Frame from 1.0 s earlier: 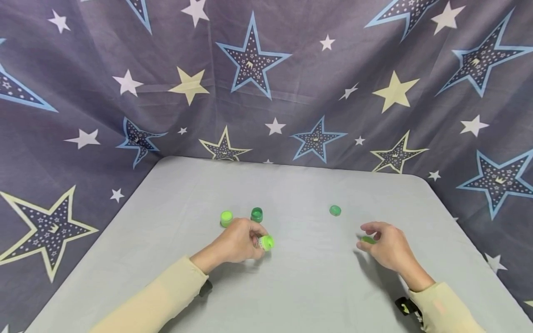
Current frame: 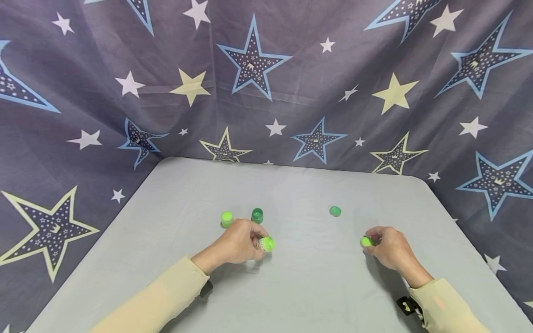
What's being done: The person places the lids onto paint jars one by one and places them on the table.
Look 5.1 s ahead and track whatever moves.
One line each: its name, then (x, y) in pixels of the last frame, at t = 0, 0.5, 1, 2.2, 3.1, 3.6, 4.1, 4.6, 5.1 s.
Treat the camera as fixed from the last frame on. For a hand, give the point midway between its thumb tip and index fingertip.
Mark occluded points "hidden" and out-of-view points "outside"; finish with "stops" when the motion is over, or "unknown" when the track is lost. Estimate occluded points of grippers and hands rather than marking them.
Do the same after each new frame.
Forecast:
light green paint jar: (266, 244) (267, 244) (268, 244) (271, 244) (275, 247) stops
light green lid: (366, 241) (366, 241) (360, 239) (323, 241) (304, 245) (297, 246) (291, 246) stops
left hand: (259, 247) (259, 247) (260, 248) (263, 247) (266, 249) (268, 250) stops
right hand: (357, 241) (357, 240) (350, 239) (315, 241) (297, 246) (289, 246) (284, 246) stops

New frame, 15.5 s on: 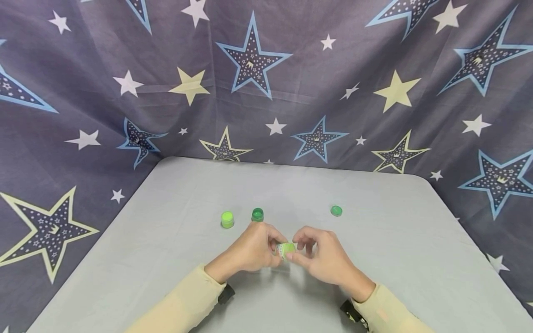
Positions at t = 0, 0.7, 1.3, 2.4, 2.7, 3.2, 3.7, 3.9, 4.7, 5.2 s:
light green paint jar: (282, 250) (282, 249) (283, 250) (283, 250) (283, 249) (283, 249) (282, 247) (281, 246) (258, 235) (242, 232)
light green lid: (289, 249) (289, 249) (288, 251) (290, 250) (290, 249) (290, 247) (288, 245) (287, 245) (261, 231) (243, 228)
left hand: (277, 253) (277, 253) (278, 253) (278, 252) (278, 253) (278, 253) (278, 249) (278, 248) (254, 237) (237, 234)
right hand: (283, 249) (282, 252) (283, 251) (283, 252) (284, 253) (284, 252) (285, 246) (286, 244) (292, 239) (297, 240)

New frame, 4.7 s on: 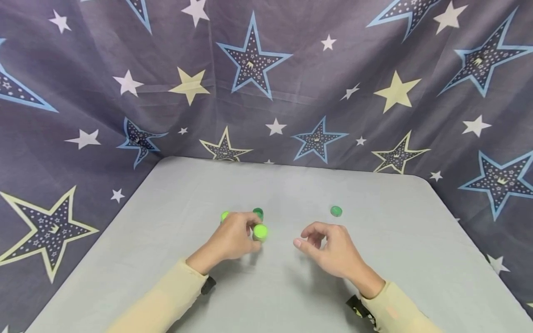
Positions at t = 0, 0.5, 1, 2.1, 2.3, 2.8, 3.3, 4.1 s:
light green paint jar: (258, 235) (242, 232) (236, 238) stops
light green lid: (261, 231) (243, 229) (236, 233) stops
left hand: (254, 237) (237, 234) (228, 238) (249, 213) (250, 210) (253, 208) (252, 212) (252, 217)
right hand: (292, 240) (296, 240) (297, 241) (299, 240) stops

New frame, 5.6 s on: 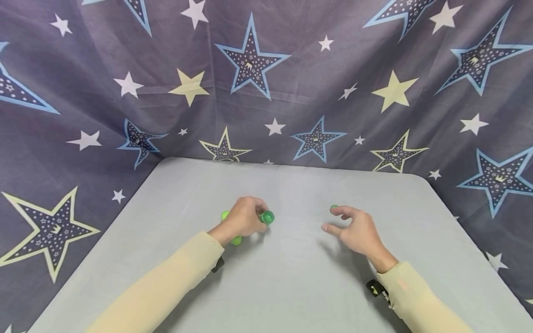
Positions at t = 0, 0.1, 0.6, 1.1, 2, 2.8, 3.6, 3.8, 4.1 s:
dark green paint jar: (266, 217) (267, 218) (268, 222) (272, 226) (274, 232) (277, 236) stops
dark green lid: (334, 207) (334, 207) (334, 207) (334, 207) (336, 209) (336, 210) (330, 213) (325, 216) (321, 220)
left hand: (261, 222) (261, 223) (262, 226) (265, 230) (267, 236) (270, 240) stops
right hand: (320, 217) (321, 216) (326, 211) (330, 206) (328, 208) (329, 208) (321, 213) (318, 216) (313, 221)

